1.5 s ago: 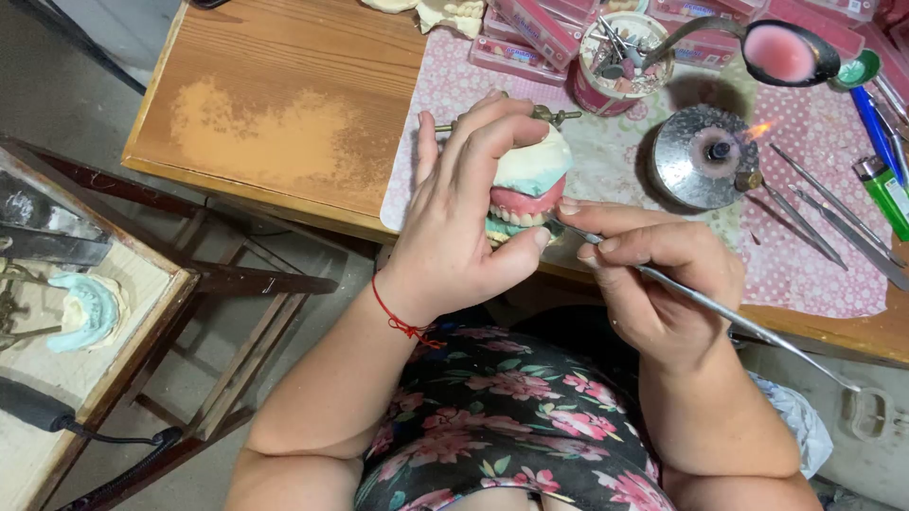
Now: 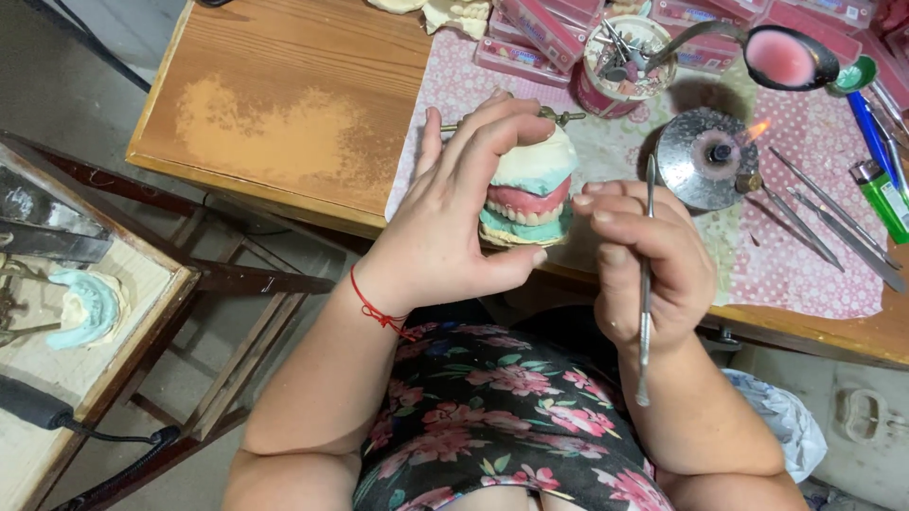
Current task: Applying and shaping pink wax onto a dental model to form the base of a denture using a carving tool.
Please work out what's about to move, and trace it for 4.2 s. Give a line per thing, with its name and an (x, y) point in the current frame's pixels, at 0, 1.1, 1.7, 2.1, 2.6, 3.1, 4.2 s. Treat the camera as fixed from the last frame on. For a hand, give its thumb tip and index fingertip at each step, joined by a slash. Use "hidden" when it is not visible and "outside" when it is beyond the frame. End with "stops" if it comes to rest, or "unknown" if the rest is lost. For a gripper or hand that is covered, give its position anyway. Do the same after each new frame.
dental model with pink wax denture on articulator: (527, 187) (536, 184) (535, 183) (525, 187) (522, 164) (525, 149) (526, 151)
metal wax carving tool: (646, 280) (622, 255) (621, 254) (624, 255) (636, 232) (594, 206) (588, 213)
left hand: (533, 254)/(549, 138) (518, 239)/(568, 121) (517, 229)/(563, 125) (510, 163)/(554, 116) (505, 113)/(550, 75) (515, 171)/(504, 167) (524, 169)/(527, 178)
right hand: (614, 244)/(601, 226) (553, 249)/(600, 219) (555, 247)/(601, 220) (555, 243)/(601, 219) (564, 217)/(601, 174) (542, 170)/(552, 131) (542, 172)/(553, 138)

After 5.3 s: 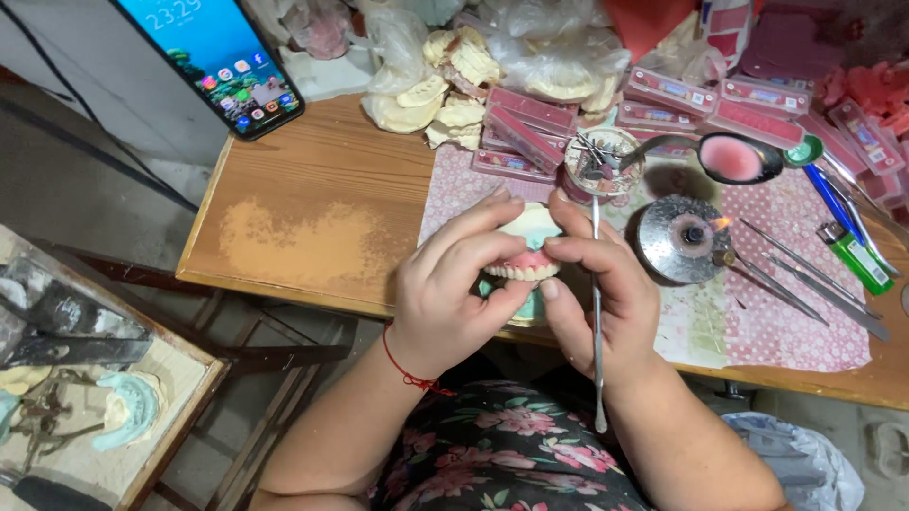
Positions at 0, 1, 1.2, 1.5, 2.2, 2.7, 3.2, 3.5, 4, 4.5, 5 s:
dental model with pink wax denture on articulator: (521, 260) (521, 259) (520, 259) (519, 259) (532, 263) (517, 225) (513, 237) (554, 245) (618, 268) (605, 265) (598, 270)
metal wax carving tool: (596, 312) (595, 320) (592, 319) (592, 319) outside (819, 273) (828, 285) (857, 297) (805, 283) (805, 263) (783, 264)
metal tweezers: (778, 290) (778, 290) (778, 290) (778, 290) (778, 290) (778, 290) (783, 253) (787, 227) stops
left hand: (530, 260)/(520, 246) (533, 276)/(533, 230) (532, 272)/(532, 232) (532, 271)/(529, 235) (503, 277)/(528, 205) (528, 231)/(514, 149) (530, 242)/(518, 166) (578, 262)/(593, 177) (628, 290)/(696, 235) (622, 285)/(681, 235) (610, 290)/(680, 235)
right hand: (548, 281)/(553, 244) (553, 280)/(555, 258) (554, 281)/(555, 257) (553, 282)/(553, 255) (883, 315)/(818, 306) (814, 269)/(819, 269) (819, 293)/(801, 271) (816, 280)/(794, 263) (802, 270)/(736, 263) (817, 261)/(782, 243) (802, 269)/(774, 248)

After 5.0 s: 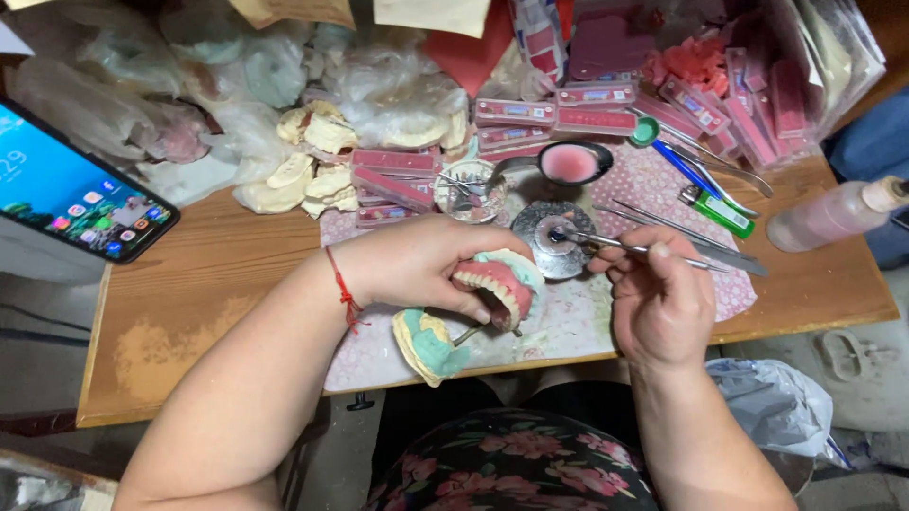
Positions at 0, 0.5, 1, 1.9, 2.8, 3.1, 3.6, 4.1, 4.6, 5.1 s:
metal wax carving tool: (642, 251) (665, 240) (661, 242) (647, 244) (652, 245) (679, 224) (662, 195) (651, 192) (669, 203) (646, 230)
left hand: (491, 325)/(537, 256) (491, 335)/(539, 260) (491, 335)/(539, 264) (497, 335)/(528, 269) (485, 321)/(514, 273) (481, 317)/(520, 267) (477, 316)/(518, 268) (475, 316)/(516, 271) (475, 316)/(521, 266) (477, 313)/(525, 264)
right hand: (657, 252)/(632, 238) (662, 229)/(635, 221) (656, 234)/(633, 227) (661, 236)/(638, 234) (659, 235)/(635, 234) (687, 213)/(659, 209) (673, 186)/(653, 183) (665, 187)/(642, 178) (688, 199)/(661, 193) (665, 223)/(641, 222)

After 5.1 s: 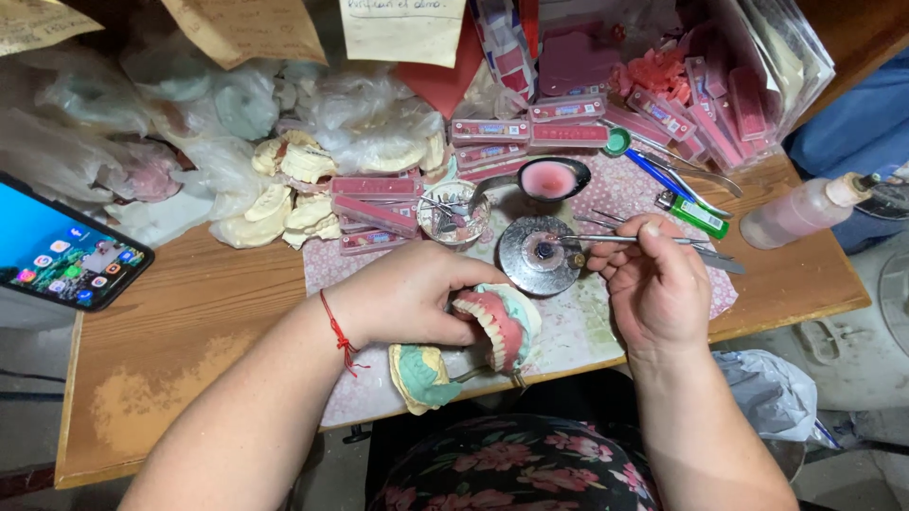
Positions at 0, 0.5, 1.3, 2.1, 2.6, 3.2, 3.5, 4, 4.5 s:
metal wax carving tool: (632, 238) (646, 254) (603, 301) (600, 293) (596, 294) (605, 313) (607, 332) (615, 345) (667, 246)
left hand: (474, 335)/(518, 281) (466, 334)/(517, 294) (469, 334)/(505, 306) (471, 337)/(508, 304) (471, 337)/(514, 296) (472, 336)/(518, 285) (471, 336)/(516, 302) (471, 337)/(519, 299) (473, 338)/(504, 292)
right hand: (650, 230)/(626, 230) (659, 243)/(632, 250) (617, 297)/(590, 295) (614, 280)/(589, 285) (621, 284)/(593, 290) (631, 311)/(601, 307) (623, 339)/(599, 327) (625, 357)/(603, 345) (677, 238)/(655, 234)

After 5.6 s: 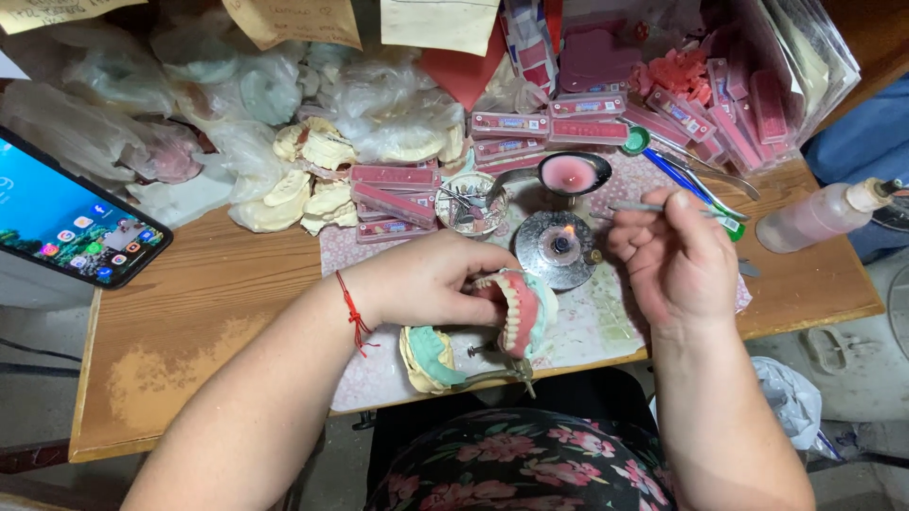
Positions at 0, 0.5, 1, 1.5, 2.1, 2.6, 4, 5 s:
metal wax carving tool: (665, 209) (642, 238) (624, 299) (624, 310) (621, 308) (613, 309) (597, 379) (656, 209)
left hand: (496, 320)/(516, 288) (495, 332)/(518, 299) (489, 333)/(524, 301) (488, 333)/(512, 311) (485, 333)/(522, 309) (493, 333)/(524, 296) (471, 321)/(505, 305) (492, 321)/(505, 301)
right hand: (680, 201)/(649, 199) (667, 227)/(641, 228) (654, 290)/(622, 292) (648, 311)/(619, 305) (645, 301)/(613, 302) (646, 306)/(610, 305) (609, 417)/(582, 372) (678, 203)/(651, 196)

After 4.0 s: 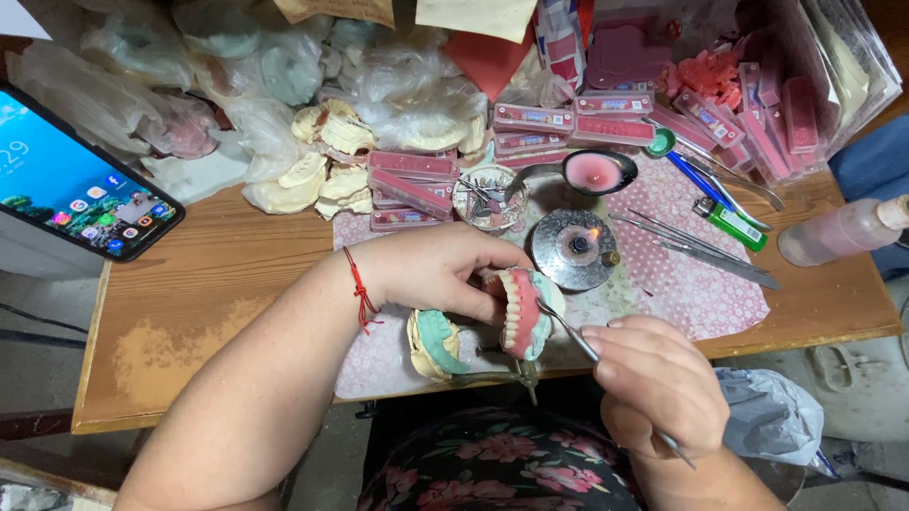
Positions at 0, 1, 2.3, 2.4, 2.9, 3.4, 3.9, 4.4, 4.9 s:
metal wax carving tool: (614, 380) (680, 211) (675, 264) (655, 284) (635, 303) (629, 306) (637, 320) (621, 312) (631, 320)
left hand: (484, 313)/(520, 300) (506, 315)/(520, 295) (484, 315)/(514, 303) (490, 317)/(521, 302) (493, 318)/(527, 297) stops
right hand: (625, 420)/(598, 372) (705, 206)/(676, 198) (693, 257)/(662, 260) (683, 275)/(650, 278) (654, 305)/(634, 294) (649, 307)/(627, 300) (665, 323)/(636, 313) (654, 315)/(618, 309) (664, 323)/(628, 317)

